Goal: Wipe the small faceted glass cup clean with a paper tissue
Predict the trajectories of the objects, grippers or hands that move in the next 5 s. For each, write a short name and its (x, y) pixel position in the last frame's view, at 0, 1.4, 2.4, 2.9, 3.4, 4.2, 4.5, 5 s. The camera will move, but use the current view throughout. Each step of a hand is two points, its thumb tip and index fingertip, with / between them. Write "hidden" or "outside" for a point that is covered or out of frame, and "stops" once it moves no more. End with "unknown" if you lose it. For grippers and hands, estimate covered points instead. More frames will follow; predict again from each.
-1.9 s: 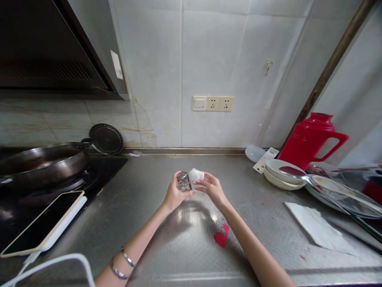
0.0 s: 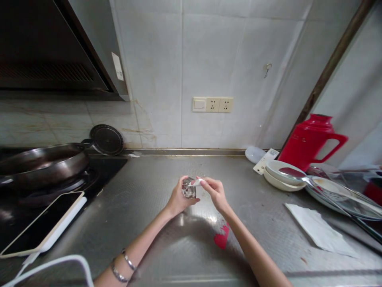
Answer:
small folded white tissue: (196, 183) (192, 191) (198, 177) (189, 182) (197, 174) (198, 173) (192, 178) (200, 176)
left hand: (199, 201)/(189, 178) (199, 199)/(190, 180) (198, 194)/(191, 183) stops
right hand: (201, 180)/(194, 182) (197, 186)/(190, 191) (202, 178)/(196, 177) (194, 190)/(185, 185) (202, 180)/(195, 175) (202, 176)/(197, 174) (197, 183)/(191, 179) (205, 174)/(199, 176)

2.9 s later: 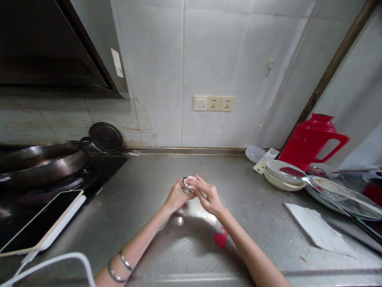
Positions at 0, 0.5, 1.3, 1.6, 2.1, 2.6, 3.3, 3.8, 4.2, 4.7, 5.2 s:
small faceted glass cup: (187, 185) (189, 186) (190, 187) (188, 184) (189, 185) (188, 184) (192, 189) (192, 189) (191, 189) (188, 186) (193, 192)
small folded white tissue: (189, 181) (198, 174) (199, 172) (193, 178) (201, 175) (192, 174) (195, 177) (198, 178) (193, 176) (195, 180) (191, 180)
left hand: (197, 193)/(192, 183) (198, 194)/(192, 183) (199, 195)/(192, 183) (198, 192)/(192, 180) (198, 194)/(192, 181) (198, 194)/(180, 172) (199, 207)/(189, 174) (200, 203)/(192, 178) (199, 201)/(190, 178) (196, 196)/(187, 178) (197, 203)/(193, 184)
right hand: (194, 190)/(185, 185) (202, 179)/(195, 175) (203, 175)/(197, 173) (198, 182)/(192, 178) (205, 173)/(199, 175) (190, 190)/(191, 174) (195, 179)/(190, 181) (200, 176)/(196, 181) (198, 179)/(191, 176) (201, 179)/(194, 180) (196, 185)/(188, 181)

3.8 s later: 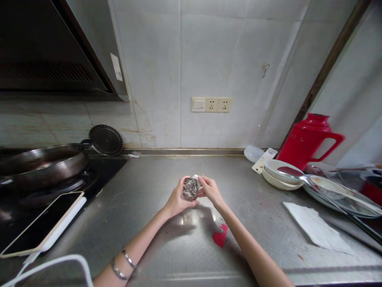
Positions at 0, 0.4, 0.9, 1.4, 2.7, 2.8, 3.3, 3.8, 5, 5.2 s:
small folded white tissue: (196, 178) (191, 176) (193, 180) (189, 180) (186, 186) (188, 186) (188, 183) (184, 190) (196, 175) (194, 176)
left hand: (199, 203)/(190, 179) (197, 201)/(189, 178) (194, 196)/(185, 178) (195, 203)/(191, 185) (196, 194)/(189, 182) (196, 194)/(189, 182) (198, 201)/(192, 184) unknown
right hand: (198, 176)/(195, 182) (196, 179)/(190, 177) (199, 178)/(192, 181) (194, 185)/(186, 181) (193, 188)/(184, 187) (194, 186)/(187, 186) (193, 185)/(185, 181) (189, 195)/(181, 194) (197, 181)/(192, 180) (198, 180)/(193, 175)

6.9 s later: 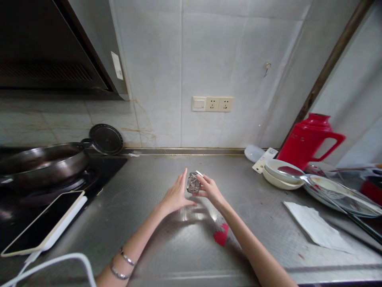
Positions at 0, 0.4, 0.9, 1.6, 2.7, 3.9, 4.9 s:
small folded white tissue: (199, 174) (199, 177) (195, 174) (199, 174) (197, 173) (191, 178) (188, 181)
left hand: (197, 206)/(186, 169) (197, 205)/(191, 175) (198, 201)/(190, 177) (197, 197)/(187, 177) (200, 201)/(191, 180) (198, 192)/(192, 183) (196, 196)/(189, 181)
right hand: (197, 176)/(194, 177) (196, 177)/(191, 183) (200, 176)/(195, 177) (203, 176)/(198, 178) (203, 177)/(197, 175) (197, 182)/(191, 177) (195, 187)/(185, 182)

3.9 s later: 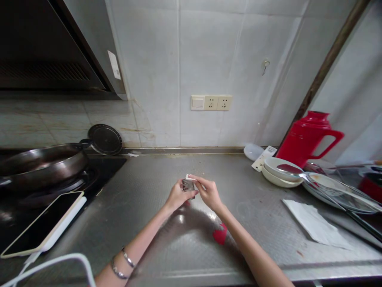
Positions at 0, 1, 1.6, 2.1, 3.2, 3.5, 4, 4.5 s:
small faceted glass cup: (188, 185) (187, 187) (184, 182) (190, 189) (187, 184) (180, 182) (180, 187) (187, 197)
small folded white tissue: (190, 178) (186, 181) (196, 176) (195, 176) (186, 183) (181, 188) (190, 180) (186, 184)
left hand: (197, 192)/(190, 183) (195, 195)/(188, 181) (193, 191)/(184, 175) (197, 201)/(190, 178) (180, 176)/(191, 187) (173, 173)/(185, 182) (178, 174)/(192, 188) (187, 181)/(197, 203)
right hand: (196, 181)/(189, 176) (193, 186)/(184, 181) (201, 177)/(195, 177) (196, 177)/(193, 184) (190, 192)/(183, 184) (186, 200)/(177, 192) (197, 188)/(189, 181) (193, 187)/(184, 186)

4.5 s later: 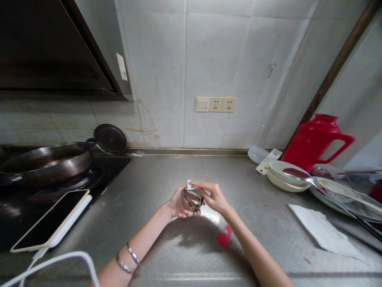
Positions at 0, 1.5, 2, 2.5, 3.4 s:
small faceted glass cup: (192, 199) (183, 185) (186, 190) (190, 196) (197, 207)
small folded white tissue: (191, 185) (188, 189) (187, 178) (181, 191) (193, 191)
left hand: (192, 183)/(202, 205) (175, 176)/(189, 184) (182, 181)/(190, 189) unknown
right hand: (198, 189)/(189, 187) (196, 195)/(187, 189) (190, 184)/(185, 180) (185, 200)/(176, 193) (202, 198)/(192, 195)

